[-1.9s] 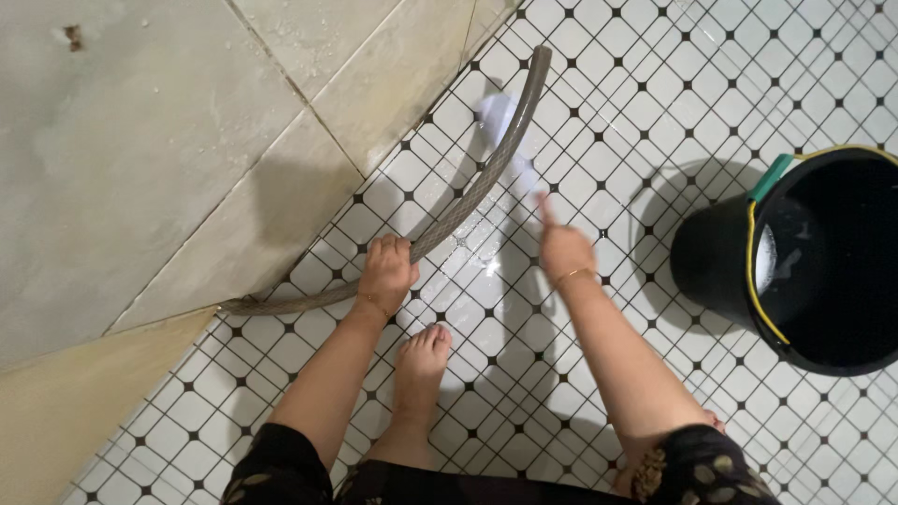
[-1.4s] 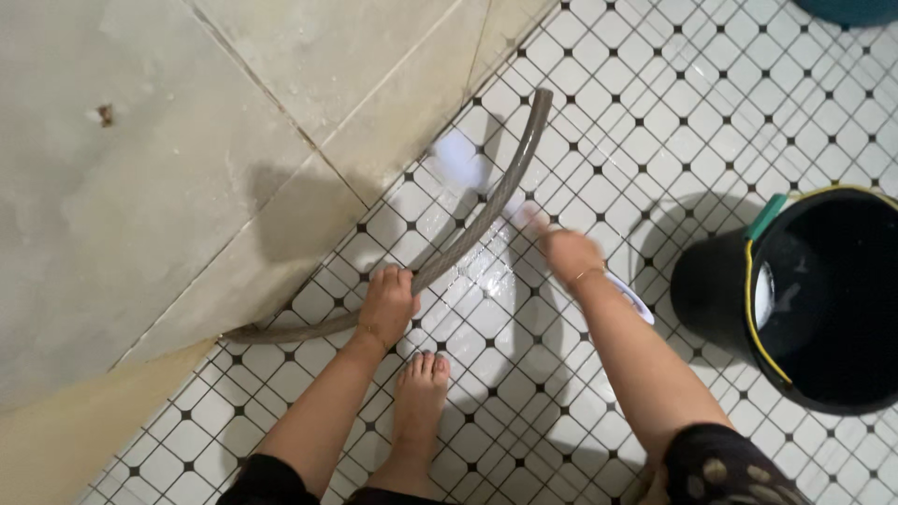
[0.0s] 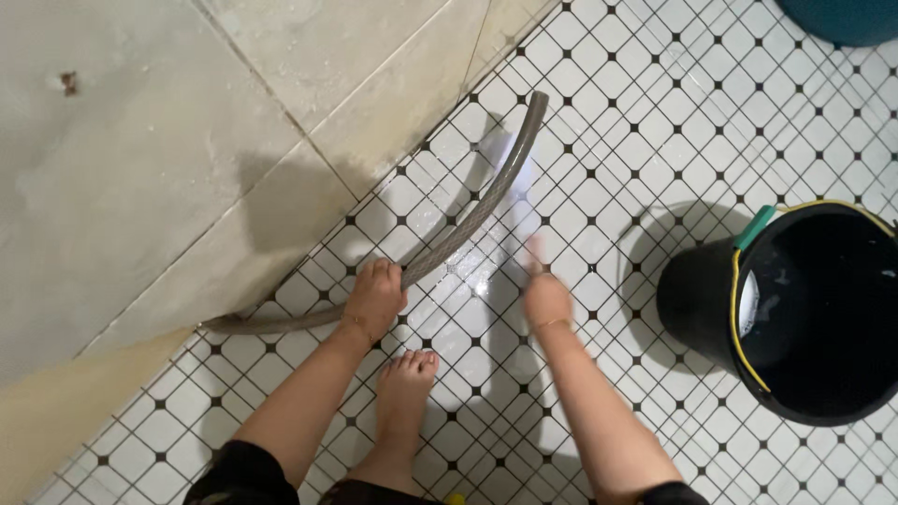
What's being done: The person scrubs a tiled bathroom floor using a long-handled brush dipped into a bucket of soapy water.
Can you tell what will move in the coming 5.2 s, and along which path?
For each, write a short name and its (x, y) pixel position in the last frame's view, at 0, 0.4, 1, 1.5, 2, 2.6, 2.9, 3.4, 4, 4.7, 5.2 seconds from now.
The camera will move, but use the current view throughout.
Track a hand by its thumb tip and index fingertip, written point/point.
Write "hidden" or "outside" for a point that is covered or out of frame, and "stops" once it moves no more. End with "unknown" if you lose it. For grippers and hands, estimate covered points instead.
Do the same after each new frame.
white long-handled scrub brush: (529, 229) (426, 283) (491, 243) (475, 303) (508, 316) (552, 324) (555, 332) (530, 377) (559, 338) (631, 244) (594, 216)
grey hose: (427, 261) (433, 258) (434, 263) (429, 267) (415, 262) (396, 272) stops
left hand: (404, 292)/(396, 272) (404, 293)/(396, 270) (406, 298)/(398, 276) (406, 299)/(396, 275) (396, 288)/(386, 267) (357, 285)/(363, 271) (369, 297)/(377, 280) (402, 310)/(408, 298) (397, 307)/(405, 297) (393, 299)/(402, 282) (389, 291)/(398, 260)
right hand: (520, 284)/(516, 257) (475, 306)/(439, 271) (507, 291)/(504, 254) (506, 334)/(491, 307) (534, 377)/(522, 326) (553, 381)/(552, 340) (558, 389)/(566, 353) (568, 432)/(547, 386) (590, 398)/(571, 350) (626, 297)/(639, 265) (609, 257)/(602, 220)

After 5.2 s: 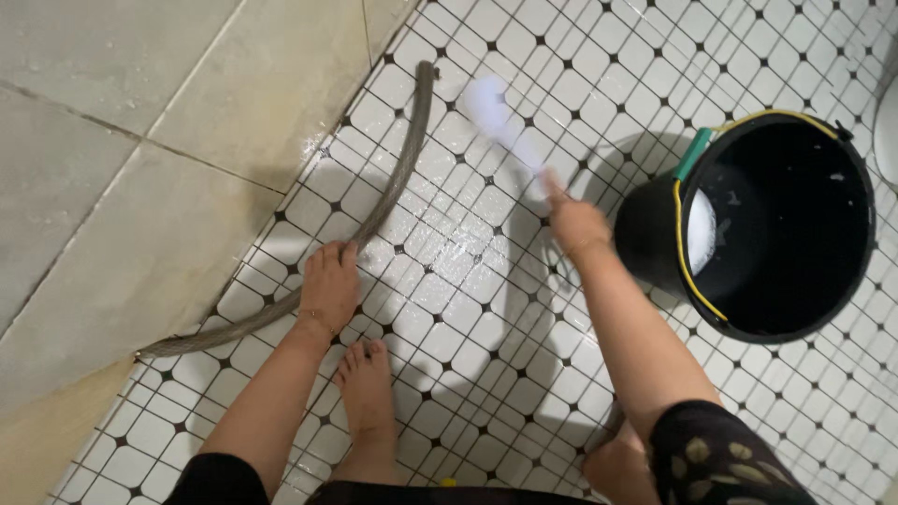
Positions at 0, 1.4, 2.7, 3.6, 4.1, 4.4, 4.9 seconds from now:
white long-handled scrub brush: (536, 166) (527, 69) (536, 148) (512, 246) (504, 298) (453, 354) (513, 347)
left hand: (347, 276)/(350, 244) (360, 276)/(353, 253) (355, 267)/(346, 242) (349, 296)/(347, 273) (350, 322)/(349, 302) (354, 329)/(357, 308) (364, 337)/(373, 310)
right hand: (557, 203)/(545, 168) (542, 116)/(540, 77) (538, 193)/(543, 158) (534, 277)/(527, 247) (528, 339)/(526, 322) (497, 392)/(482, 361) (543, 387)/(531, 365)

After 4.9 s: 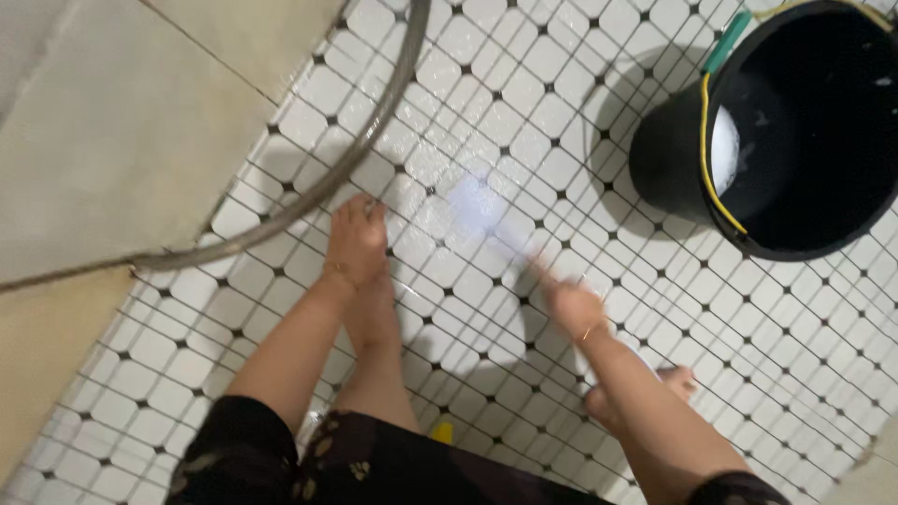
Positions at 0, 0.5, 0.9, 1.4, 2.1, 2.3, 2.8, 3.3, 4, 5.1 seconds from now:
white long-handled scrub brush: (528, 254) (570, 247) (541, 226) (464, 204) (470, 209) (475, 210) (466, 167) (496, 183) (484, 134) (496, 99)
black bucket with yellow handle: (775, 132) (775, 132) (775, 132) (775, 132) (775, 132) (775, 132) (762, 101) (767, 102) (777, 107) (780, 104)
left hand: (374, 233)/(382, 204) (384, 231)/(389, 205) (439, 248)/(438, 249) (452, 224)/(448, 213) (455, 228)/(439, 235) (462, 225)/(445, 228) (459, 180)/(440, 194) (481, 195)/(466, 197) (476, 148)/(454, 162) (475, 117)/(468, 115)
right hand: (558, 292)/(546, 272) (586, 298)/(581, 263) (554, 277)/(555, 228) (621, 361)/(626, 317) (740, 286)/(766, 242) (687, 262)/(713, 210) (679, 189)/(694, 170) (682, 177)/(700, 161) (686, 158)/(705, 147) (684, 159)/(706, 145)

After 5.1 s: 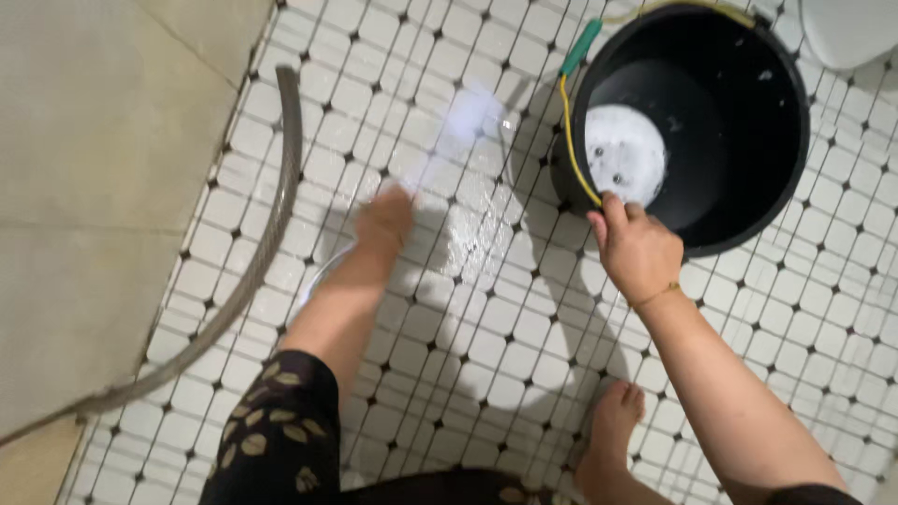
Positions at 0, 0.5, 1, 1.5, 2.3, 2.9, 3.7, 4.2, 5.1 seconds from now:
white long-handled scrub brush: (415, 178) (436, 162) (414, 188) (363, 238) (349, 328) (311, 333) (329, 409) (261, 363) (326, 356)
black bucket with yellow handle: (683, 130) (681, 123) (686, 134) (689, 147) (674, 171) (669, 166) (673, 145) (660, 138) (669, 151)
left hand: (398, 201)/(394, 199) (432, 178)/(423, 193) (413, 203)/(400, 218) (360, 255)/(345, 269) (346, 352)/(332, 354) (304, 358)/(293, 370) (310, 432)/(290, 422) (253, 397)/(241, 400) (307, 384)/(293, 390)
right hand: (588, 214)/(607, 195) (586, 221)/(602, 196) (588, 217)/(603, 196) (594, 216)/(612, 197) (600, 193)/(618, 183) (602, 191)/(618, 182) (605, 185)/(624, 175) (602, 183)/(619, 173) (601, 190)/(619, 180)

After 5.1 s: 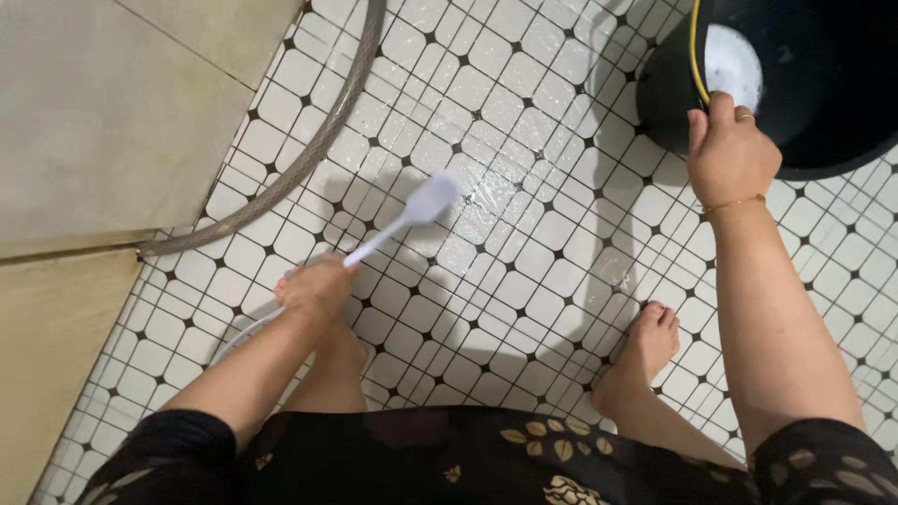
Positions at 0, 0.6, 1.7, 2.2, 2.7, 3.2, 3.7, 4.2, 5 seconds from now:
white long-handled scrub brush: (365, 251) (450, 264) (585, 245) (612, 194) (564, 187) (618, 150) (539, 129) (506, 185) (518, 119)
black bucket with yellow handle: (780, 79) (801, 66) stops
left hand: (344, 272)/(329, 277) (444, 275)/(422, 278) (328, 254)/(334, 256) (342, 263)/(344, 263) (355, 263)/(354, 258) (347, 262)/(345, 256) (359, 228)/(355, 223) (414, 169)/(413, 164) (425, 124)/(425, 120)
right hand: (692, 114)/(714, 107) (626, 189)/(647, 167) (598, 274)/(597, 272) (608, 237)/(613, 239) (561, 214)/(564, 218) (599, 182)/(605, 174) (545, 151)/(543, 112) (506, 195)/(509, 199) (525, 142)/(529, 145)

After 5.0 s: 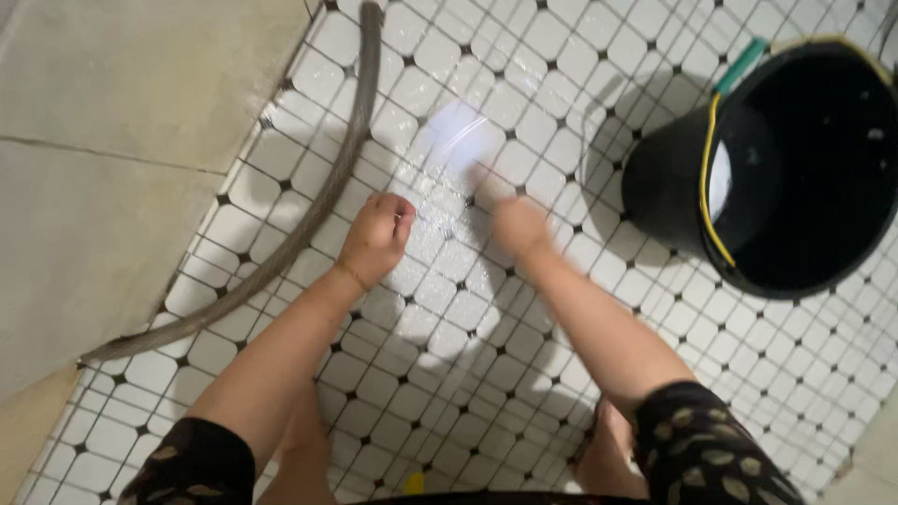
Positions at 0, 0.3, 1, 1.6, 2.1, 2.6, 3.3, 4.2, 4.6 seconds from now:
white long-handled scrub brush: (494, 189) (560, 106) (518, 76) (598, 187) (541, 289) (555, 272) (773, 333) (778, 330) (627, 304)
black bucket with yellow handle: (772, 170) (772, 170) (772, 170) (772, 170) (772, 170) (772, 170) (732, 194) (619, 136) (586, 104)
left hand: (409, 217)/(408, 212) (388, 202)/(387, 196) (395, 188)/(393, 179) (407, 191)/(409, 184) (419, 198)/(423, 190) (439, 202)/(440, 194) (613, 228)/(600, 202) (529, 189)/(509, 178) (519, 159)/(518, 132)
right hand: (503, 213)/(505, 213) (551, 131)/(547, 108) (516, 110)/(512, 62) (581, 214)/(590, 171) (537, 291)/(527, 274) (563, 301)/(552, 258) (739, 293)/(736, 270) (773, 329)/(760, 319) (628, 317)/(625, 276)

